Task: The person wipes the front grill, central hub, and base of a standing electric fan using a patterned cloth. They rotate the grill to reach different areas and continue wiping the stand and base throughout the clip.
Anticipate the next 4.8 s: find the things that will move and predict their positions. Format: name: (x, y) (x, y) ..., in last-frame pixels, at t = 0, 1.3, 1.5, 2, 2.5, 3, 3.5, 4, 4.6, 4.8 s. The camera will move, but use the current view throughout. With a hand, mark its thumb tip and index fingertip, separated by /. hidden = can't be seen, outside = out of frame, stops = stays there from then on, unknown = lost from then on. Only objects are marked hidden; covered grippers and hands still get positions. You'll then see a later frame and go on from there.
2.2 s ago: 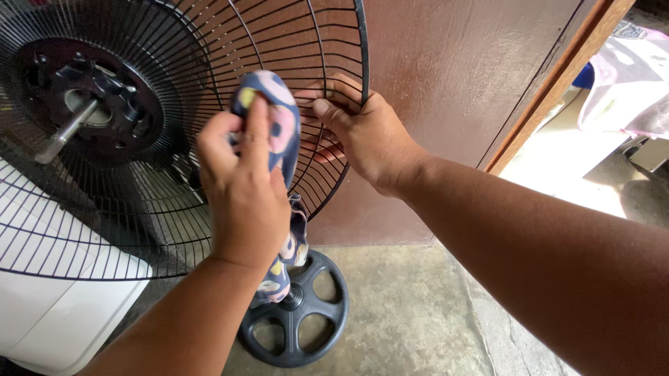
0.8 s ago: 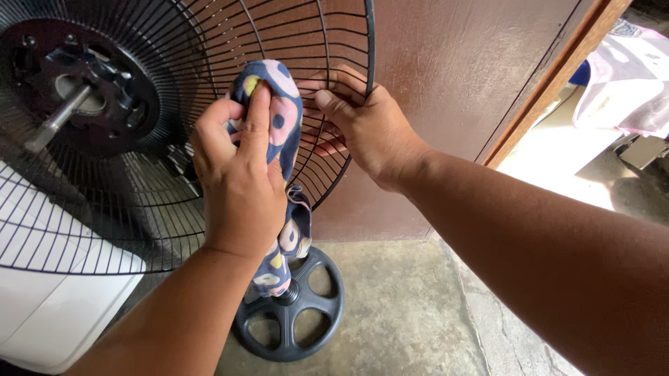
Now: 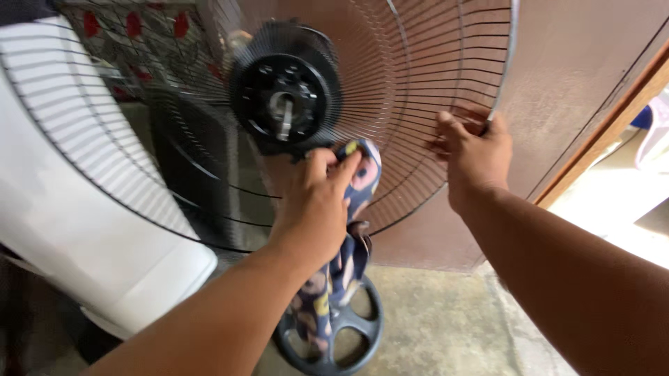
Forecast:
navy patterned cloth: (347, 235) (309, 209) (329, 156) (337, 159) (352, 158) (343, 158) (322, 150) (326, 161) (321, 161) (335, 162)
black standing fan: (284, 115) (263, 98) (276, 94) (306, 98) (306, 102) (305, 101) (293, 93) (287, 97) (281, 96) (293, 99)
left hand: (347, 201)/(357, 153) (226, 110)/(247, 140) (279, 86)/(284, 127) (307, 126)/(310, 130) (305, 125)/(306, 125) (298, 128)/(306, 132) (295, 126)/(303, 125) (291, 125)/(300, 123) (293, 119)/(298, 118) (306, 128)/(309, 127)
right hand: (444, 115)/(458, 111) (314, 152)/(345, 114) (317, 89)/(309, 24) (322, 103)/(303, 55) (332, 103)/(314, 56) (326, 108)/(307, 56) (314, 102)/(300, 59) (320, 124)/(309, 79) (316, 128)/(304, 87) (330, 103)/(317, 64)

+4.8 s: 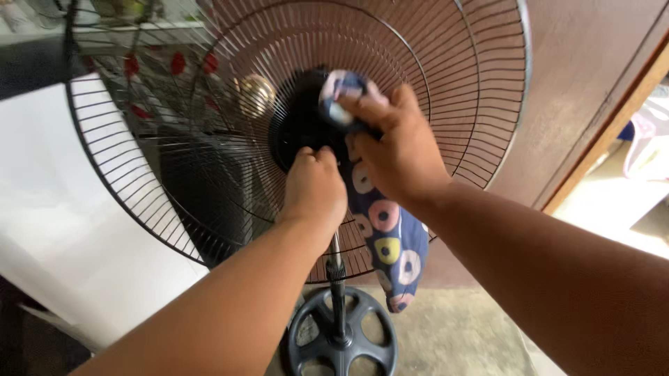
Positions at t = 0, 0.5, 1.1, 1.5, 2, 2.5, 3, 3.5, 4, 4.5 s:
navy patterned cloth: (371, 198) (362, 204) (360, 211) (377, 211) (389, 209) (400, 201) (392, 181) (386, 177) (381, 184) (379, 180)
black standing fan: (311, 134) (308, 124) (308, 129) (316, 124) (320, 123) (336, 120) (331, 111) (324, 92) stops
left hand: (327, 161)/(328, 158) (321, 154)/(323, 147) (324, 158)/(323, 153) (322, 153)/(325, 155) (321, 149)/(322, 148) (335, 142)/(348, 162) (339, 133)/(350, 152) (339, 110)/(348, 128) (334, 106)/(336, 124) (329, 113)/(328, 122)
right hand: (360, 139)/(343, 101) (353, 150)/(340, 111) (349, 163)/(339, 132) (361, 157)/(352, 111) (373, 152)/(360, 112) (385, 142)/(373, 100) (387, 134)/(368, 104) (374, 129)/(360, 105) (378, 136)/(362, 104) (373, 129)/(362, 96)

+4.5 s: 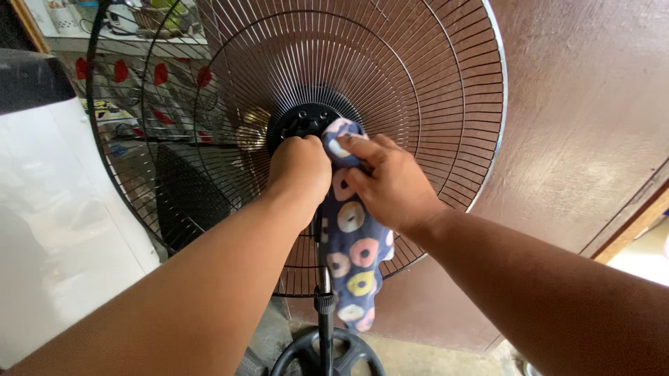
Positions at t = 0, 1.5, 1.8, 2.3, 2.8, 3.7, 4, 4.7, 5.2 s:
navy patterned cloth: (353, 225) (323, 237) (322, 247) (304, 286) (301, 277) (290, 252) (288, 256) (304, 269) (311, 264)
black standing fan: (311, 134) (305, 146) (300, 151) (279, 168) (316, 159) (322, 166) (318, 168) (309, 163) (311, 163)
left hand: (315, 150)/(315, 158) (322, 149)/(338, 178) (316, 164)/(333, 188) (307, 190)/(309, 218) (323, 189)/(325, 210) (326, 200)/(321, 225) (321, 193)/(318, 218) (322, 187)/(321, 218) (327, 186)/(320, 214)
right hand: (349, 171)/(341, 137) (347, 176)/(361, 139) (336, 190)/(356, 149) (316, 221)/(330, 174) (320, 214)/(353, 173) (327, 213)/(333, 170) (318, 224)/(330, 182) (333, 187)/(352, 150) (333, 179)/(347, 142)

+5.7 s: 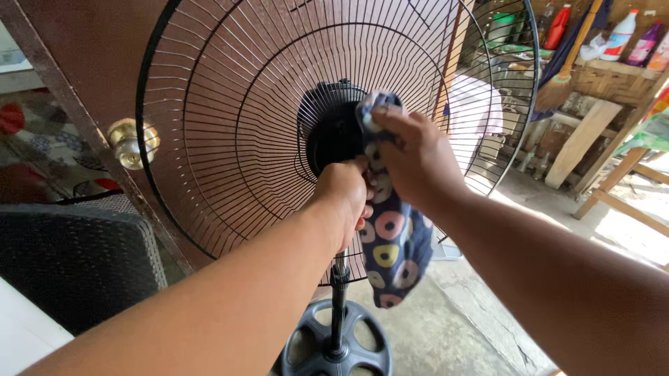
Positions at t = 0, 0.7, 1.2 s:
navy patterned cloth: (391, 211) (377, 213) (378, 213)
right hand: (385, 147)/(376, 118) (381, 163)/(369, 138) (377, 161)/(366, 134)

